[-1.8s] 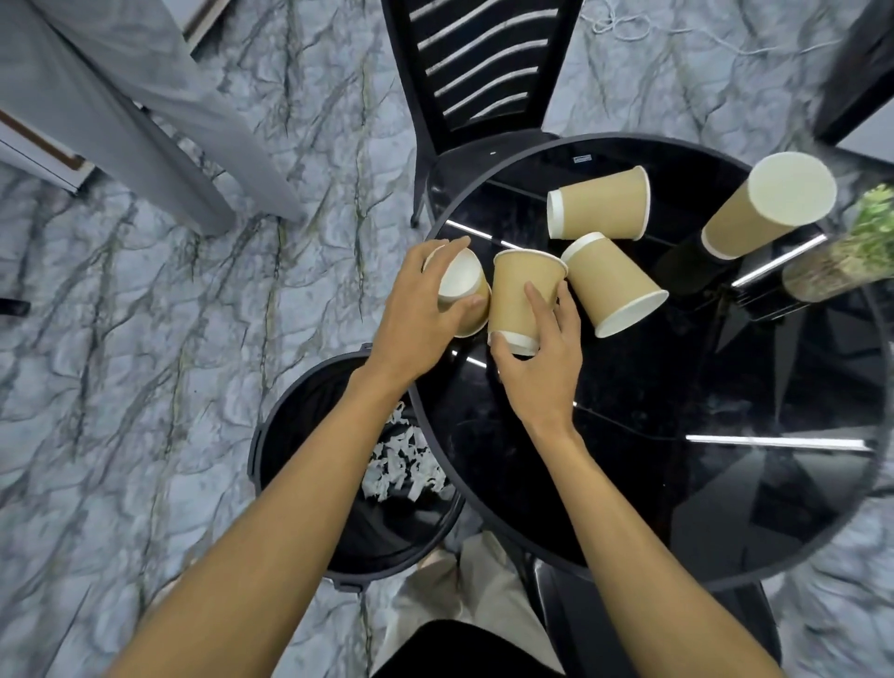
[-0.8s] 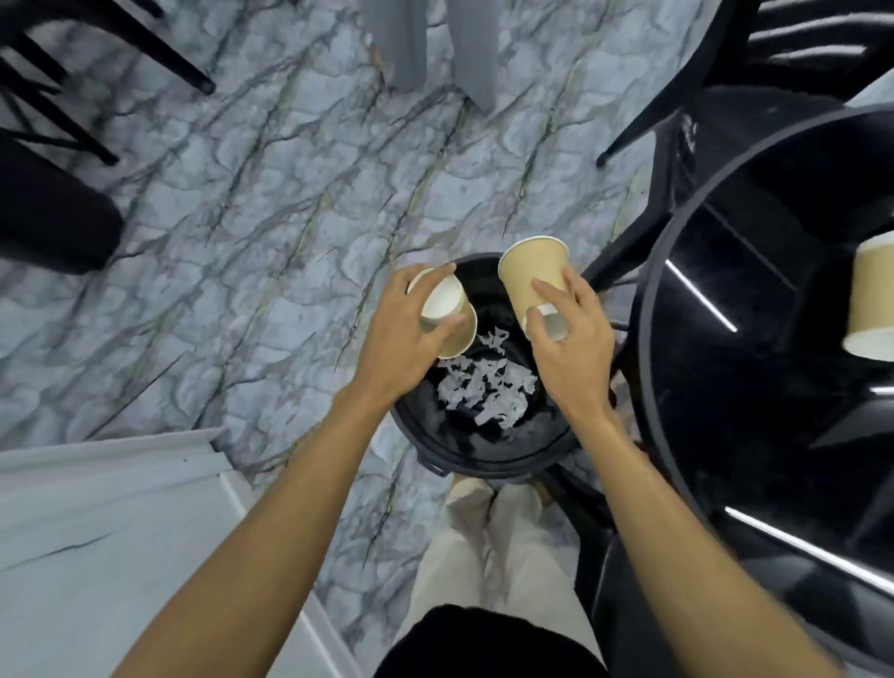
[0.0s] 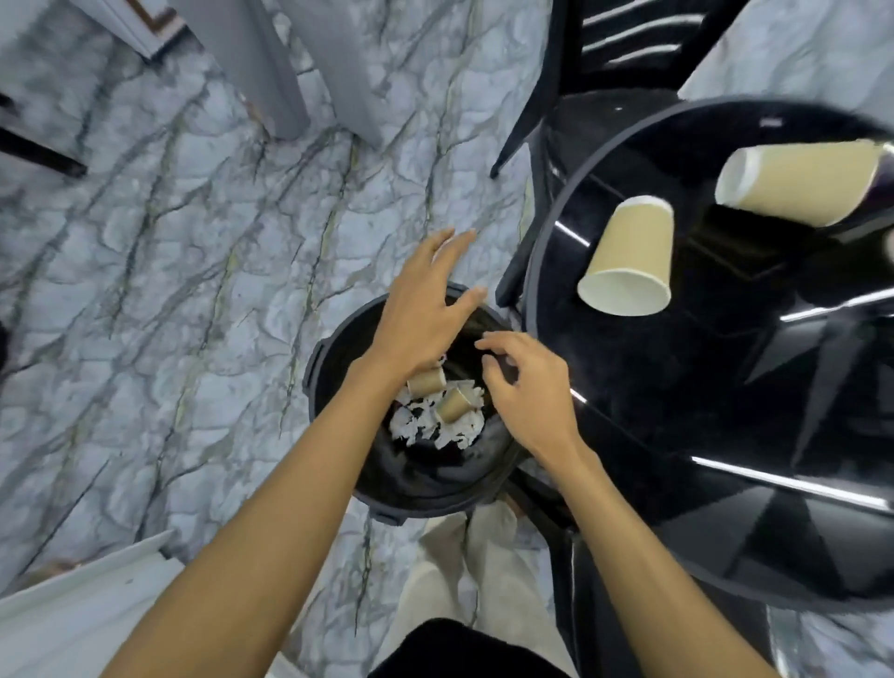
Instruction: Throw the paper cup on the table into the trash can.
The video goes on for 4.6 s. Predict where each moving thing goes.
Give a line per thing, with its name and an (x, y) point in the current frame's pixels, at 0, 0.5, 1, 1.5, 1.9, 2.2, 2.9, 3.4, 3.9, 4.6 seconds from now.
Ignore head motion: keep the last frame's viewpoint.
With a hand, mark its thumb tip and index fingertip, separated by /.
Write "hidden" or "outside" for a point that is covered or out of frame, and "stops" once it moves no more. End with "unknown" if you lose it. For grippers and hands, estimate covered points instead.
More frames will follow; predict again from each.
brown paper cup: (631, 257) (603, 224) (618, 211) (606, 202) (578, 215) (546, 224) (363, 297) (405, 431) (404, 421) (404, 421)
brown paper cup: (799, 182) (799, 182) (799, 182) (763, 183) (741, 192) (692, 214) (452, 273) (443, 421) (452, 437) (452, 437)
left hand: (483, 281)/(469, 228) (639, 256)/(639, 197) (665, 239)/(673, 184) (677, 214)/(683, 161) (655, 223)/(661, 171) (619, 231)/(620, 179) (360, 324)/(345, 276) (388, 433)/(382, 408) (355, 374)/(350, 343) (683, 318)/(702, 244)
right hand: (489, 358)/(479, 343) (713, 330)/(715, 294) (762, 293)/(780, 251) (746, 186)/(784, 145) (736, 190)/(754, 167) (700, 200)/(716, 179) (406, 283)/(422, 249) (430, 431)/(435, 406) (397, 371)/(398, 338) (755, 341)/(815, 299)

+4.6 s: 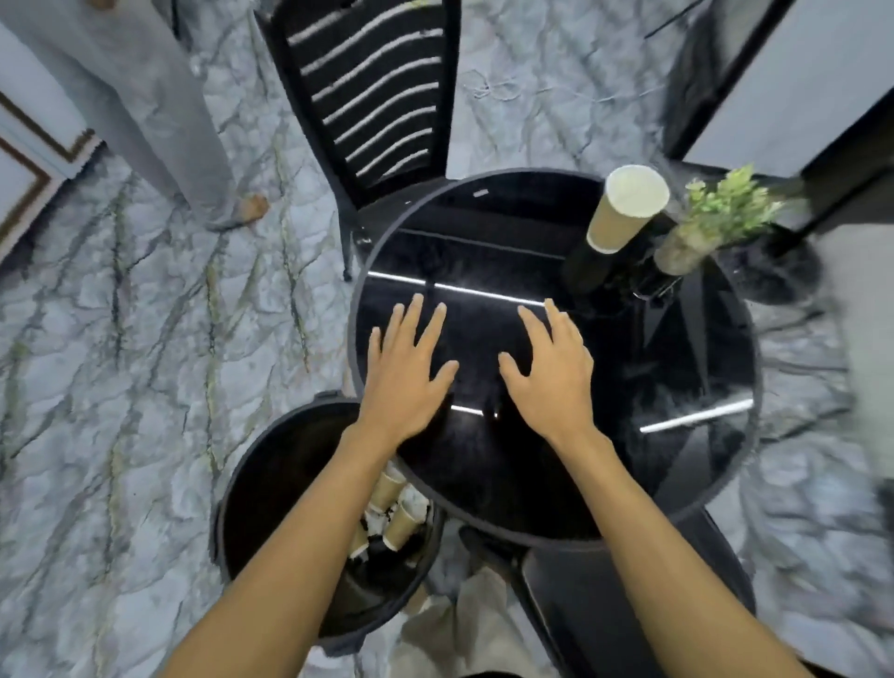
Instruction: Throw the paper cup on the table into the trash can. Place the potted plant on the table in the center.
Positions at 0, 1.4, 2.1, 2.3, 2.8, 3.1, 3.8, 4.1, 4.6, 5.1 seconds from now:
brown paper cup: (624, 210) (604, 214) (479, 292) (381, 333) (316, 474) (356, 548) (367, 523) (367, 523) hidden hidden
left hand: (452, 357)/(438, 301) (526, 295)/(516, 260) (396, 374)/(379, 334) (291, 428)/(272, 393) (215, 554)/(198, 527) (218, 590)/(200, 565) (257, 467)/(242, 431) (408, 402)/(399, 357) (549, 331)/(545, 291) (564, 280)/(562, 250)
right hand: (503, 352)/(526, 306) (591, 198)/(606, 169) (448, 300)/(456, 257) (333, 357)/(335, 308) (259, 523)/(263, 473) (323, 576)/(322, 539) (288, 472)/(291, 422) (458, 413)/(471, 370) (654, 327)/(681, 303) (663, 257)/(712, 242)

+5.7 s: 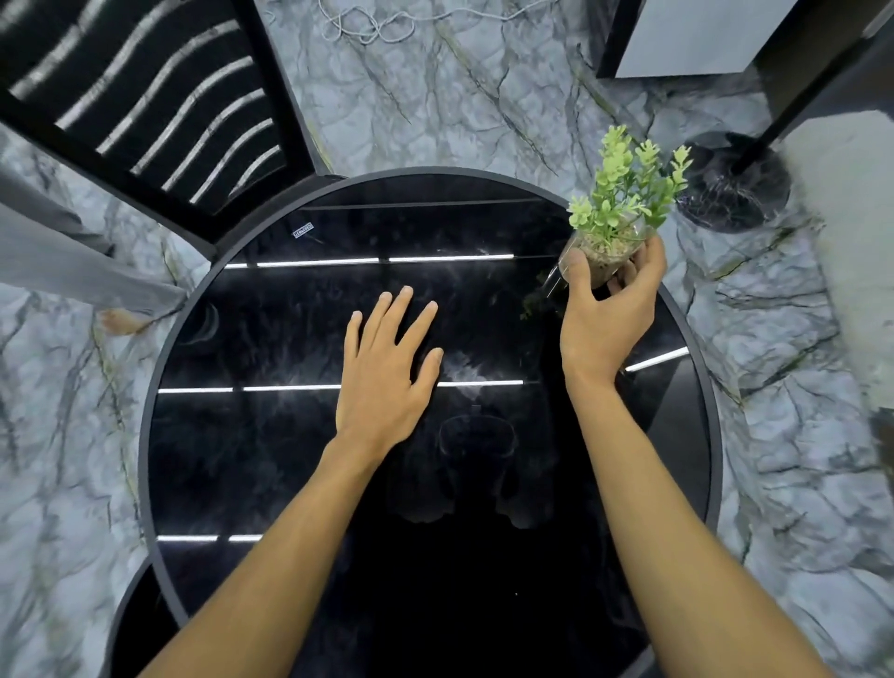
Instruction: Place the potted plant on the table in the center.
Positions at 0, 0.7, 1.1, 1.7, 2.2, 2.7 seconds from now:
small green potted plant: (610, 229) (540, 291) (449, 362) (435, 382) (432, 377) (432, 374)
left hand: (433, 347)/(427, 303) (392, 389)/(383, 336) (313, 483)/(305, 426) (321, 497)/(313, 442) stops
right hand: (574, 248)/(643, 231) (505, 338)/(564, 294) (404, 439)/(457, 385) (388, 452)/(437, 406) (381, 447)/(440, 397) (384, 447)/(438, 398)

